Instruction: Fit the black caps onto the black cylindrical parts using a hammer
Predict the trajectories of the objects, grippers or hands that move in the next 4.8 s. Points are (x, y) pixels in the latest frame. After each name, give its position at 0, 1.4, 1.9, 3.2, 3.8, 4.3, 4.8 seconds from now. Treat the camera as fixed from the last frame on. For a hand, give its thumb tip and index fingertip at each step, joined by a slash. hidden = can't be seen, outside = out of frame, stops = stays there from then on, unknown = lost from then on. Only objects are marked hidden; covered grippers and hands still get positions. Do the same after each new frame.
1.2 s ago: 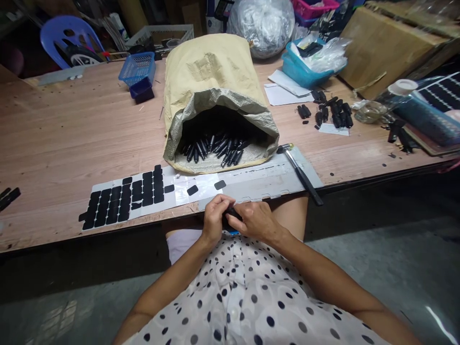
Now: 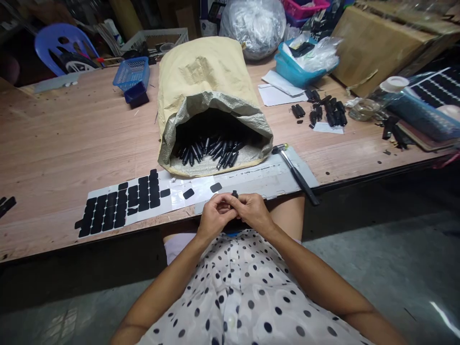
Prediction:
small hammer with yellow tip and black grip: (298, 175) (260, 198) (268, 191) (297, 171) stops
black cylindrical part: (234, 199) (232, 183) (231, 183) (227, 193) (222, 194) (217, 194) (230, 197)
left hand: (237, 213)/(234, 199) (231, 185)/(235, 186) (231, 184)/(234, 185) (228, 192)/(233, 191) (222, 190)/(231, 188) (219, 188)/(227, 188) (231, 197)/(232, 192)
right hand: (223, 194)/(236, 215) (258, 198)/(247, 184) (266, 191)/(256, 177) (289, 168)/(282, 160) (289, 169)/(284, 158) stops

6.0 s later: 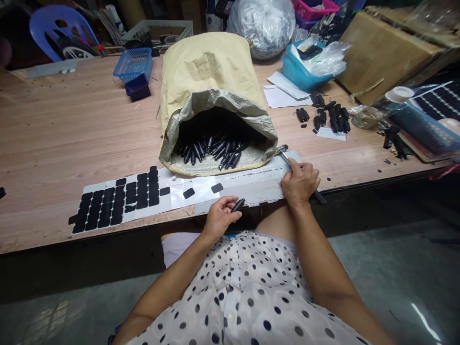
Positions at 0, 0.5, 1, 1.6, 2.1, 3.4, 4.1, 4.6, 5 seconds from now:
small hammer with yellow tip and black grip: (300, 174) (301, 174) (302, 174) (302, 174) (301, 174) (304, 178) (259, 200) (263, 201) (293, 182)
black cylindrical part: (236, 207) (237, 212) (235, 214) (235, 212) (230, 221) hidden hidden hidden hidden
black cylindrical part: (224, 162) (224, 162) (224, 162) (224, 162) (224, 162) (227, 182) stops
left hand: (243, 215)/(239, 200) (242, 219)/(239, 205) (238, 221)/(239, 209) (238, 219)/(239, 210) (232, 228)/(236, 219) (228, 185)/(230, 178) (229, 186)/(232, 183) (229, 186)/(232, 181) (228, 181)/(230, 182)
right hand: (290, 172)/(287, 161) (290, 172)/(287, 161) (290, 172)/(287, 161) (291, 172)/(288, 161) (290, 172)/(287, 161) (295, 173)/(293, 164) (248, 192)/(240, 181) (252, 192)/(245, 181) (283, 176)/(282, 165)

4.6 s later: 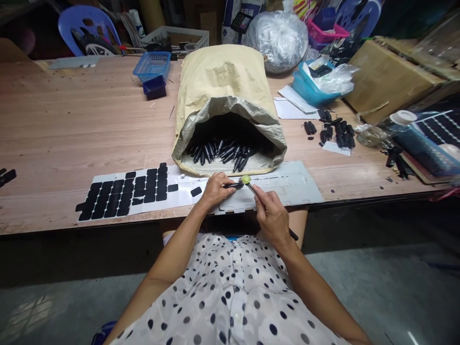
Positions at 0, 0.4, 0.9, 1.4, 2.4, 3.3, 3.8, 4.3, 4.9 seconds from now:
small hammer with yellow tip and black grip: (267, 206) (297, 191) (312, 187) (310, 186) (307, 188) (310, 187) (312, 184) (261, 207) (268, 208)
black cylindrical part: (232, 186) (232, 184) (233, 182) (239, 202) hidden hidden hidden hidden hidden
black cylindrical part: (237, 164) (237, 164) (237, 164) (237, 164) (236, 161) (232, 188) stops
left hand: (234, 189)/(237, 185) (233, 184)/(235, 185) (227, 178)/(228, 191) (238, 199)/(234, 206) (241, 168)/(241, 167) (230, 191)/(231, 185) stops
right hand: (257, 197)/(250, 185) (289, 184)/(287, 173) (301, 176)/(301, 170) (301, 176)/(300, 171) (298, 176)/(298, 170) (301, 177)/(300, 170) (305, 177)/(305, 169) (252, 200)/(242, 189) (258, 198)/(250, 186)

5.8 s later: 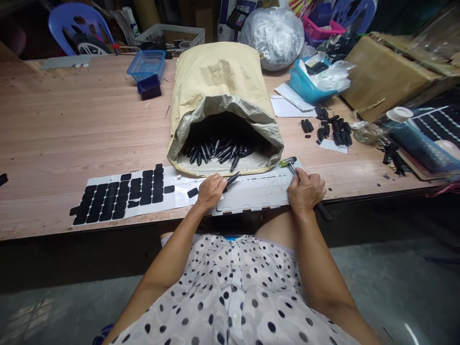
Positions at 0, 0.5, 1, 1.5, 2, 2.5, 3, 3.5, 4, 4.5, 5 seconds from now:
small hammer with yellow tip and black grip: (305, 188) (305, 187) (305, 187) (303, 188) (304, 188) (305, 186) (262, 204) (261, 206) (272, 199) (281, 193) (281, 195)
black cylindrical part: (230, 181) (231, 181) (236, 230) hidden hidden hidden hidden hidden hidden hidden hidden
black cylindrical part: (235, 163) (235, 163) (235, 163) (234, 163) (229, 179) (229, 184) (230, 185) (231, 184) stops
left hand: (224, 178)/(225, 190) (224, 179)/(226, 191) (234, 230)/(235, 233) (240, 171)/(237, 174) (230, 182)/(229, 180) (229, 187)/(229, 183) (231, 187)/(232, 184) (232, 187)/(233, 184) (232, 185)/(232, 184) (225, 177)/(225, 189) (224, 176)/(225, 190)
right hand: (296, 177)/(295, 171) (295, 176)/(293, 170) (294, 176)/(293, 170) (294, 176)/(292, 170) (294, 177)/(292, 170) (296, 177)/(295, 169) (253, 195)/(245, 184) (250, 195)/(241, 185) (264, 191)/(257, 180) (270, 184)/(265, 177) (269, 185)/(265, 177)

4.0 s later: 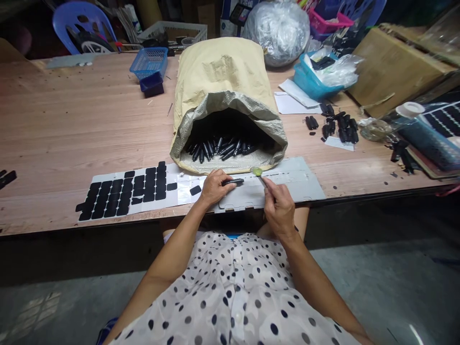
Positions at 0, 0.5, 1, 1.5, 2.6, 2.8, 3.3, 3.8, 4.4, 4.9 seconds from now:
small hammer with yellow tip and black grip: (274, 196) (284, 192) (284, 193) (283, 193) (282, 192) (282, 193) (283, 193) (284, 192) (263, 205) (270, 203)
black cylindrical part: (232, 182) (229, 179) (230, 179) (237, 193) hidden hidden hidden hidden hidden hidden
black cylindrical part: hidden hidden hidden hidden (225, 148) (224, 151) (232, 184) stops
left hand: (234, 183)/(234, 182) (227, 175)/(227, 187) (226, 174)/(227, 188) (234, 190)/(232, 203) (227, 151)/(224, 149) (225, 155)/(223, 152) (231, 188)/(232, 182) stops
right hand: (267, 189)/(259, 177) (273, 182)/(268, 175) (271, 183)/(267, 175) (271, 182)/(267, 175) (271, 182)/(267, 174) (270, 183)/(267, 174) (271, 183)/(269, 174) (274, 183)/(270, 172) (252, 196)/(242, 187) (259, 193)/(251, 183)

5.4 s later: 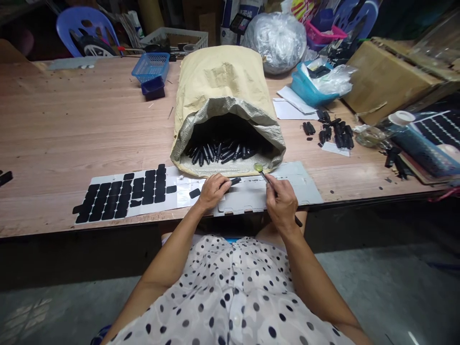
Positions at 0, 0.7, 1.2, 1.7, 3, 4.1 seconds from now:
small hammer with yellow tip and black grip: (278, 196) (277, 191) (277, 192) (276, 191) (272, 195) (268, 205)
black cylindrical part: (231, 183) (225, 184) (231, 227) hidden hidden hidden
left hand: (229, 182)/(230, 187) (224, 177)/(221, 192) (238, 233)/(235, 232) (244, 239)/(245, 240) (230, 189)/(232, 184) (230, 188)/(232, 184)
right hand: (268, 184)/(262, 175) (266, 182)/(262, 175) (266, 182)/(262, 175) (265, 183)/(262, 175) (263, 184)/(258, 177) (256, 193)/(249, 185)

